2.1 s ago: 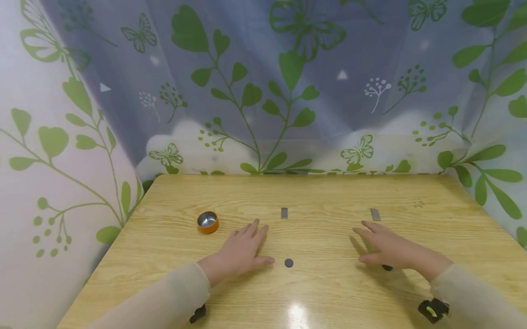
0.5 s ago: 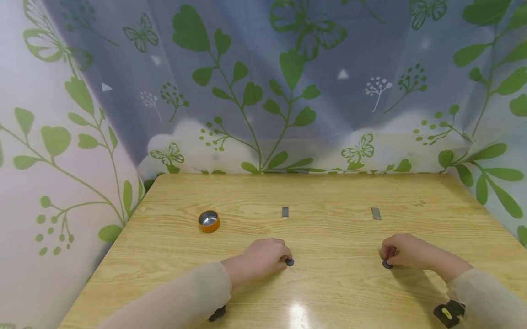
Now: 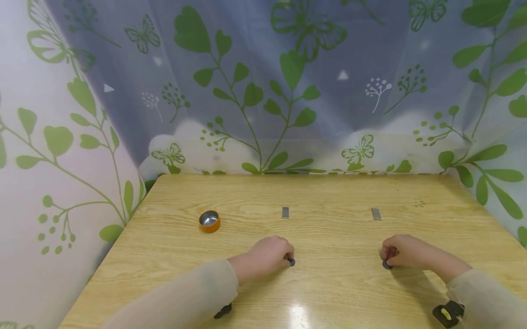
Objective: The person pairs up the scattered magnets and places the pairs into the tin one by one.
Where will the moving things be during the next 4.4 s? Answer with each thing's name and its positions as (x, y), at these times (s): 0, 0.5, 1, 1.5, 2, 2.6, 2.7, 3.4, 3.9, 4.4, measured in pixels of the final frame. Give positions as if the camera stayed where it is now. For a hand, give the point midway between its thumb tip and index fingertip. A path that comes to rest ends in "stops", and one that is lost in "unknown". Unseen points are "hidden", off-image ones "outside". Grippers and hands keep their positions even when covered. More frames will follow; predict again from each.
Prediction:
round black magnet: (291, 262) (294, 262) (299, 263) (303, 263) (307, 263) (315, 264) (317, 264) (323, 264) (331, 262) (336, 263)
round black magnet: (387, 265) (385, 264) (380, 265) (376, 265) (371, 265) (368, 264) (367, 264) (361, 265) (361, 265) (354, 264)
left hand: (289, 259) (292, 260) (296, 260) (299, 260) (303, 260) (310, 262) (312, 262) (319, 261) (326, 258) (331, 258)
right hand: (380, 257) (377, 257) (373, 257) (369, 257) (364, 257) (362, 257) (361, 257) (355, 257) (354, 256) (347, 256)

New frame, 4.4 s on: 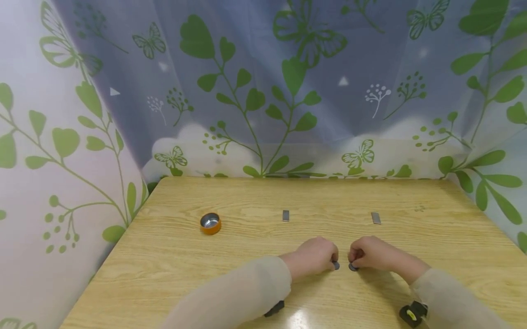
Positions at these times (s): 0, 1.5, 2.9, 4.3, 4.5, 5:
round black magnet: (336, 266) (347, 266) stops
left hand: (331, 260) (338, 267) (220, 214) (215, 219) stops

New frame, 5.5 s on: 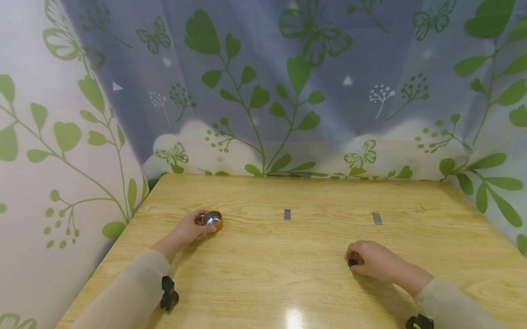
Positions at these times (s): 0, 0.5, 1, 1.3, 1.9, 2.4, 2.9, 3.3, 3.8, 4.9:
round black magnet: (352, 263) (342, 254) (326, 241) (318, 237) (304, 232) (286, 227) (271, 222) (257, 219) (239, 217) hidden
round black magnet: (352, 261) (343, 252) (326, 239) (319, 237) (304, 231) (287, 226) (272, 221) (258, 219) (240, 216) hidden
right hand: (344, 260) (336, 250) (321, 236) (314, 234) (301, 228) (285, 224) (270, 219) (257, 217) (240, 215) (216, 217)

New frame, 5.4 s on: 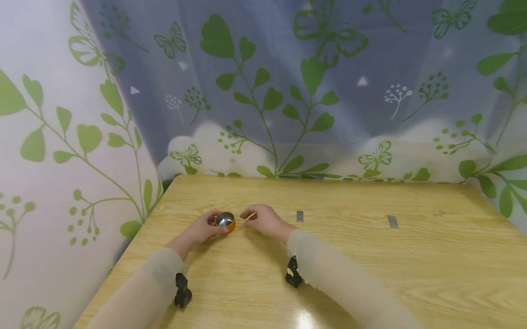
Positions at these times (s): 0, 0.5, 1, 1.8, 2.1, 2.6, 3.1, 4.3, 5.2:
rectangular silver magnet: (300, 216) (300, 216) (300, 216) (300, 216) (300, 216) (300, 216) (300, 216) (317, 222) (332, 226)
rectangular silver magnet: (393, 221) (393, 221) (393, 221) (393, 221) (393, 221) (394, 221) (394, 221) (381, 227) (366, 228)
left hand: (228, 218) (228, 216) (223, 212) (270, 217) (287, 217) (297, 215) (298, 214) (314, 220) (328, 224)
right hand: (244, 217) (267, 217) (290, 224) (346, 214) (377, 211) (388, 218) (385, 219) (373, 226) (360, 227)

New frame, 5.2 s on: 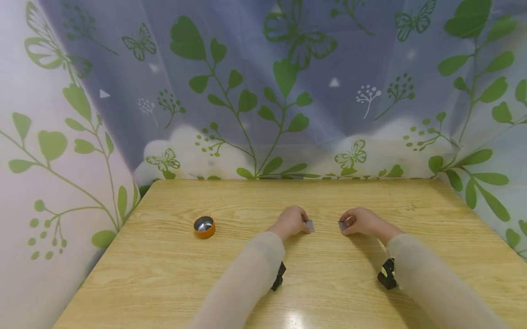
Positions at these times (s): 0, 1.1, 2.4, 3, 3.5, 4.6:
rectangular silver magnet: (310, 225) (327, 228) (332, 229) (336, 225) (340, 222) (308, 219)
rectangular silver magnet: (343, 226) (333, 228) (337, 230) (342, 227) (347, 225) (314, 221)
left hand: (307, 223) (323, 225) (236, 198) (209, 216) (212, 220) (211, 221)
right hand: (337, 225) (328, 226) (332, 228) (337, 223) (344, 217) (313, 213)

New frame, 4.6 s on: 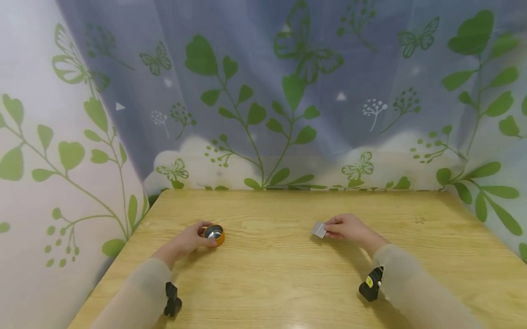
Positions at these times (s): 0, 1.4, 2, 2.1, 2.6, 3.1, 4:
rectangular silver magnet: (316, 228) (275, 226) (254, 226) (250, 226) (231, 226) (217, 228) (213, 232)
rectangular silver magnet: (322, 231) (281, 228) (259, 228) (256, 228) (236, 228) (222, 229) (218, 233)
right hand: (321, 223) (284, 221) (262, 221) (259, 222) (240, 220) (226, 220) (223, 226)

